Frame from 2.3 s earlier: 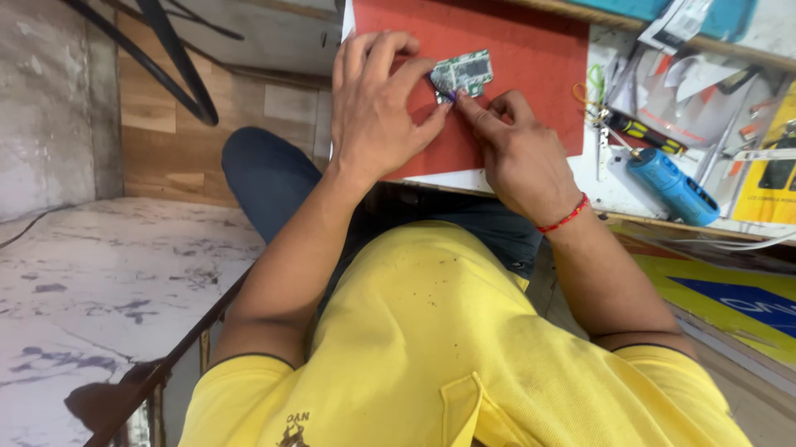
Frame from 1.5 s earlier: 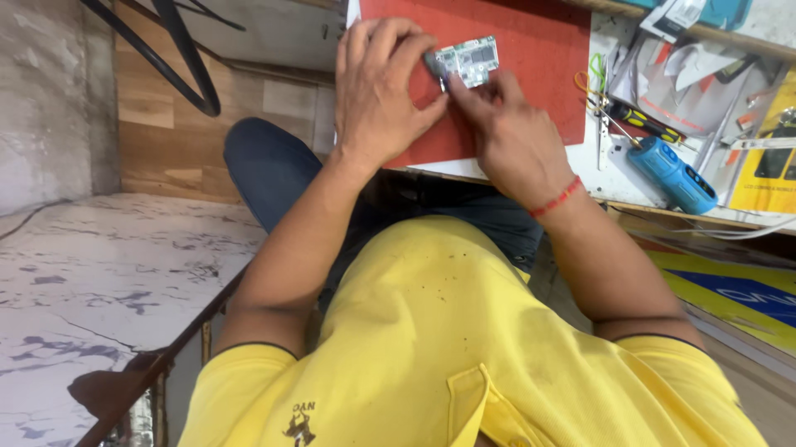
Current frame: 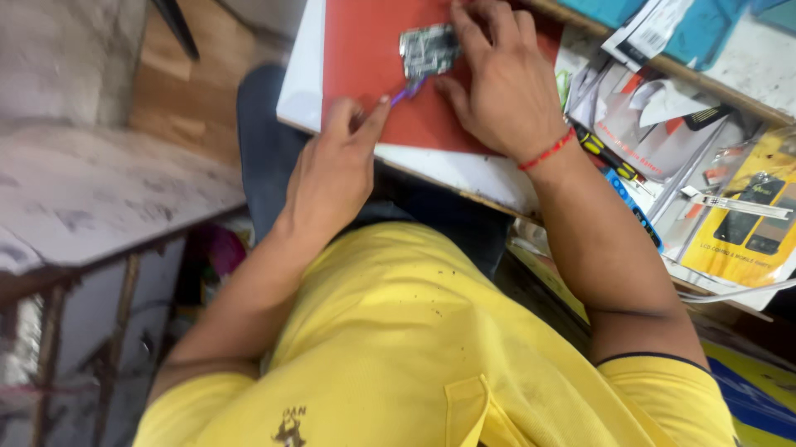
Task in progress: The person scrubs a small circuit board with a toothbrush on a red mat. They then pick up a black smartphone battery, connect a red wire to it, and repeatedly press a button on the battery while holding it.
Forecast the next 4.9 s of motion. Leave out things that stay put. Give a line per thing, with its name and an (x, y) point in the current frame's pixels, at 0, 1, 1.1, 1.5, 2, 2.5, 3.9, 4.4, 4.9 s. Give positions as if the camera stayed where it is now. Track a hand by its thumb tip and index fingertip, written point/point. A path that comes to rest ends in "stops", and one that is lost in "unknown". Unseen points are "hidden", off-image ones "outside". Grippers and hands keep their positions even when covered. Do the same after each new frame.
small green circuit board: (429, 51) (416, 58) (411, 52) (406, 41) (404, 37) (397, 73) (403, 25) (371, 45) (371, 45)
purple toothbrush: (400, 96) (414, 96) (377, 66) (407, 78) outside hidden hidden hidden hidden
left hand: (375, 136)/(389, 98) (375, 108)/(389, 81) (371, 101)/(381, 74) (390, 107)/(396, 83) outside outside outside outside outside
right hand: (448, 73)/(455, 12) (445, 74)/(448, 47) (444, 72)/(447, 48) (436, 71)/(442, 39) (428, 71)/(439, 38) (423, 101)/(428, 58) (429, 52)/(434, 16) (427, 10)/outside outside

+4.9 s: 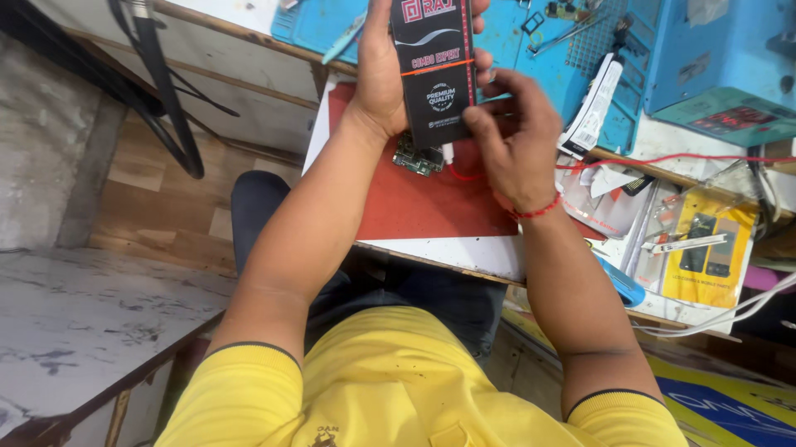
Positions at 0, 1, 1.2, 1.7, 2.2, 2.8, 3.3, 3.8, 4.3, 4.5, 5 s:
black smartphone with printed screen cover and orange band: (435, 65) (434, 96) (433, 95) (429, 87) (429, 81) (430, 82) (468, 120) (466, 122) (429, 93) (420, 90) (423, 90)
left hand: outside (382, 30)/(464, 77) (371, 32)/(460, 75) (373, 29)/(454, 61) (359, 19)/(452, 53) (360, 12)/(454, 50) (427, 48)/(501, 78) (428, 53)/(500, 92) (365, 28)/(463, 66) (348, 30)/(446, 68) (361, 30)/(450, 66)
right hand: (476, 109)/(486, 84) (464, 137)/(470, 106) (441, 155)/(439, 116) (465, 151)/(464, 137) (452, 164)/(443, 149) (468, 149)/(463, 133) (430, 170)/(484, 77) (443, 165)/(515, 74) (487, 124)/(501, 83) (458, 139)/(465, 103) (449, 140)/(464, 110)

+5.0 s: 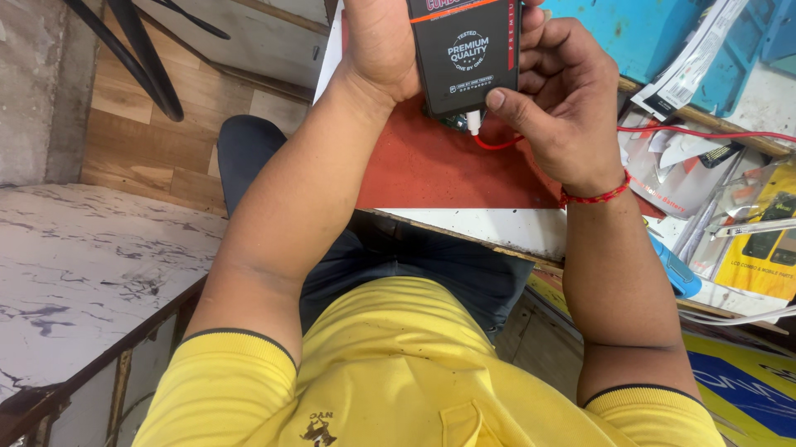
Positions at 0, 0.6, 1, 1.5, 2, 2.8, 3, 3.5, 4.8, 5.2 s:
black smartphone with printed screen cover and orange band: (463, 19) (471, 24) (470, 31) (473, 16) (480, 19) (474, 31) (474, 31) (475, 32) (506, 72) (481, 38)
left hand: outside outside outside/(513, 3) outside outside outside/(510, 10) outside/(511, 9) outside/(513, 8) outside/(547, 34) outside/(522, 20)
right hand: (491, 91)/(516, 51) (488, 101)/(497, 62) (467, 108)/(486, 75) (470, 109)/(483, 65) (454, 108)/(479, 40) (476, 110)/(488, 66) (475, 119)/(489, 71) (495, 100)/(514, 56) (472, 137)/(578, 18) (503, 119)/(505, 65)

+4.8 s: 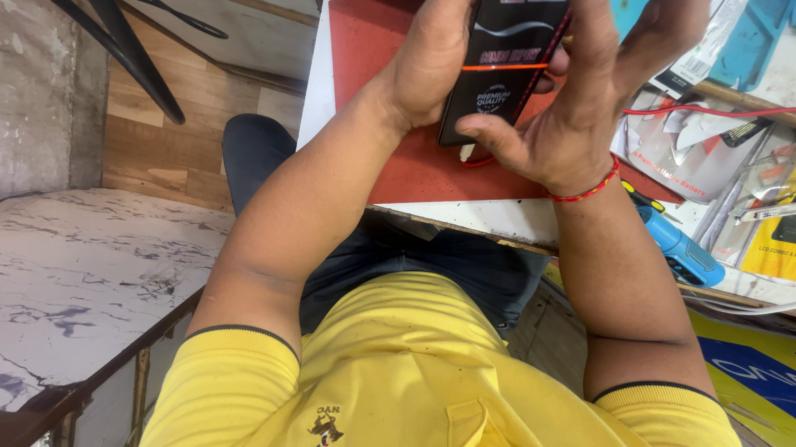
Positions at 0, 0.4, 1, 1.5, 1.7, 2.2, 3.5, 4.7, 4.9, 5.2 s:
black smartphone with printed screen cover and orange band: (507, 57) (479, 22) (473, 15) (474, 12) (475, 10) (469, 6) (461, 3) (472, 32) (474, 33) (479, 41)
left hand: outside/(551, 13) outside outside outside outside outside outside outside/(484, 0) outside/(475, 6) outside/(493, 16)
right hand: (475, 126)/outside (506, 107)/(506, 49) (484, 102)/(505, 19) (488, 113)/(489, 72) (472, 121)/(464, 60) (486, 105)/(502, 34) (519, 90)/(529, 52) (499, 132)/(492, 106) (517, 127)/(511, 97) (491, 150)/(472, 119)

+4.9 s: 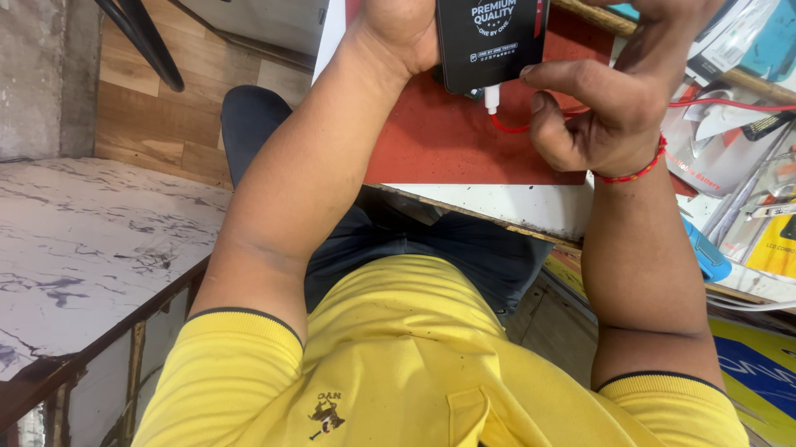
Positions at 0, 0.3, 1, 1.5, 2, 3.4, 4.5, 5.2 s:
black smartphone with printed screen cover and orange band: (493, 10) (497, 19) (500, 16) (497, 7) (497, 10) (497, 5) outside outside
right hand: (535, 110)/(531, 77) (506, 133)/(489, 98) (521, 97)/outside (523, 111)/(529, 87) (538, 89)/(533, 44) (559, 65)/(552, 21) (590, 39)/(586, 13) (581, 38)/(587, 4)

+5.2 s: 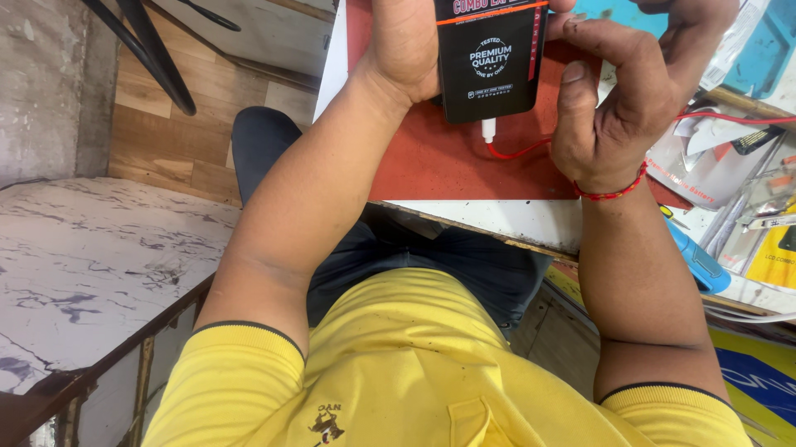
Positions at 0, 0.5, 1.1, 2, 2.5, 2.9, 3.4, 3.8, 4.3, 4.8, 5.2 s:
black smartphone with printed screen cover and orange band: (491, 22) (490, 28) (496, 1) (385, 87) (391, 93) (397, 86) (392, 84) (390, 81) (396, 83) (372, 79) (429, 103)
red charging cable with white plug: (696, 114) (696, 114) (696, 114) (680, 104) (678, 94) (667, 117) (664, 123) (659, 125) (643, 121) (707, 89) (683, 125)
left hand: outside/(541, 2) outside outside (361, 65)/(387, 53) (392, 90)/(405, 76) (395, 86)/(413, 69) (393, 82)/(404, 65) (401, 76)/(405, 56) (416, 82)/(407, 58) (395, 81)/(384, 47) (464, 127)/(458, 86)
right hand: (570, 64)/(573, 33) (574, 65)/(585, 29) (537, 61)/(521, 31) (478, 110)/(473, 97) (483, 118)/(502, 110) (465, 165)/(499, 151) (470, 157)/(495, 144) (470, 137)/(486, 122) (480, 135)/(492, 121) (561, 117)/(589, 88) (514, 167)/(513, 104)

